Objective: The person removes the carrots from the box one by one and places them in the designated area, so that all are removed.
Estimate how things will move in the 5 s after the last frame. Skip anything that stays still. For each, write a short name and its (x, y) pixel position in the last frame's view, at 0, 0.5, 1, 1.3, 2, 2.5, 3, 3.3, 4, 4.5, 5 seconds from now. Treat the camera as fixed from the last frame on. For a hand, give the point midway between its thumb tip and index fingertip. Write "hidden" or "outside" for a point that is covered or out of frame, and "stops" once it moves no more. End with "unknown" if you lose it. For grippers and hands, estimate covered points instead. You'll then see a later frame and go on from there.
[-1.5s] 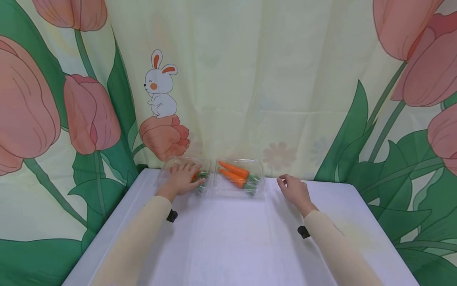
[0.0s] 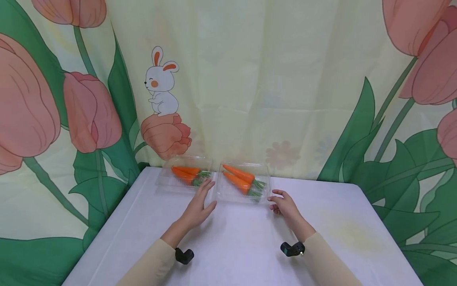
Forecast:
clear plastic clamshell box: (243, 182) (246, 191) (249, 203) (249, 206) (252, 215) (250, 217) (249, 218) (251, 219) stops
orange carrot with green top: (243, 176) (247, 184) (249, 195) (250, 199) (251, 207) (250, 207) (249, 209) stops
orange carrot with green top: (240, 184) (242, 192) (245, 205) (246, 209) (248, 218) stops
left hand: (218, 193) (218, 197) (218, 206) (219, 212) (220, 227) (220, 235) (220, 238) (221, 236) (224, 233) stops
right hand: (274, 196) (279, 206) (286, 217) (285, 223) (289, 232) (288, 235) (288, 236) (290, 235) (289, 235) (288, 238) (284, 239)

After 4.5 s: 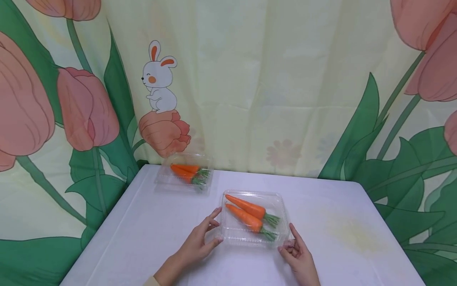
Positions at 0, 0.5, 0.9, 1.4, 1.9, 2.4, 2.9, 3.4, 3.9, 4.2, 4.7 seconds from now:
left hand: (224, 233) (224, 231) (223, 239) (223, 238) (223, 238) (222, 239) (219, 236) (218, 237) (218, 229) (217, 221) (212, 216)
right hand: (288, 237) (285, 239) (284, 239) (283, 240) (290, 239) (294, 236) (289, 228) (291, 235) (292, 231) (291, 217) (292, 210)

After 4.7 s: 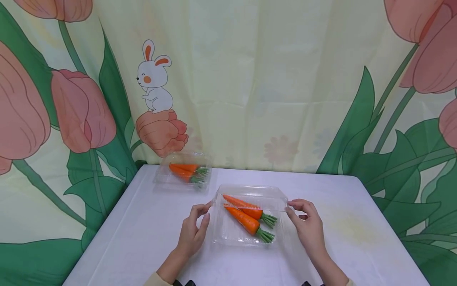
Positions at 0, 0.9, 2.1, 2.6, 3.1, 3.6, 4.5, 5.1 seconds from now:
left hand: (211, 214) (218, 224) (219, 226) (219, 226) (219, 226) (218, 226) (219, 227) (216, 215)
right hand: (290, 206) (289, 174) (285, 171) (286, 178) (288, 178) (293, 187) (285, 225) (285, 230)

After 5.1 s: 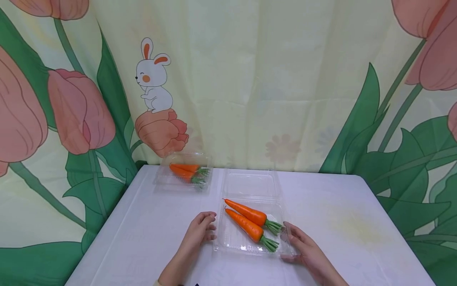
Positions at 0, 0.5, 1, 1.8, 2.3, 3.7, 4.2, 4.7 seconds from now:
orange carrot with green top: (253, 214) (253, 214) (253, 214) (251, 213) (250, 213) (238, 206) (221, 207) (213, 213)
left hand: (217, 216) (224, 209) (249, 207) (264, 221) (266, 224) (249, 210) (233, 206) (224, 204)

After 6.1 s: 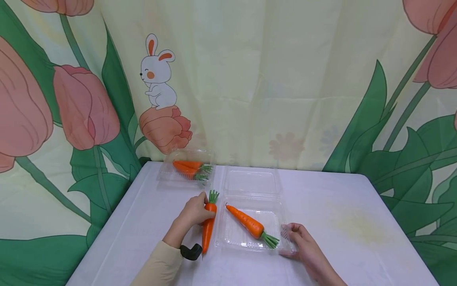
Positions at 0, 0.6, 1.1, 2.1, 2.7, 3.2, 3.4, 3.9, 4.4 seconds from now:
left hand: (213, 211) (212, 212) (211, 212) (215, 207) (224, 205) (237, 206) (241, 210) (254, 223) (258, 233)

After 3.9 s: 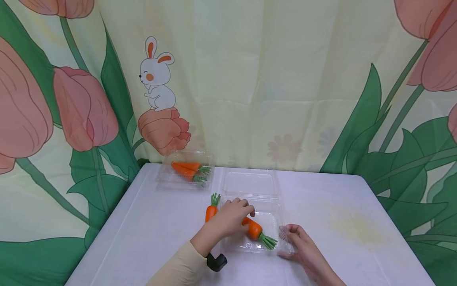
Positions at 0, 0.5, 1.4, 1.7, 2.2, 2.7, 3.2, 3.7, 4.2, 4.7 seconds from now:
orange carrot with green top: (248, 226) (249, 226) (249, 228) (249, 228) (252, 221) (246, 217) (243, 206) (238, 203) (237, 202) (226, 205)
left hand: (253, 224) (257, 233) (261, 234) (262, 233) (264, 228) (257, 222) (256, 210) (251, 199) (245, 193) (234, 194)

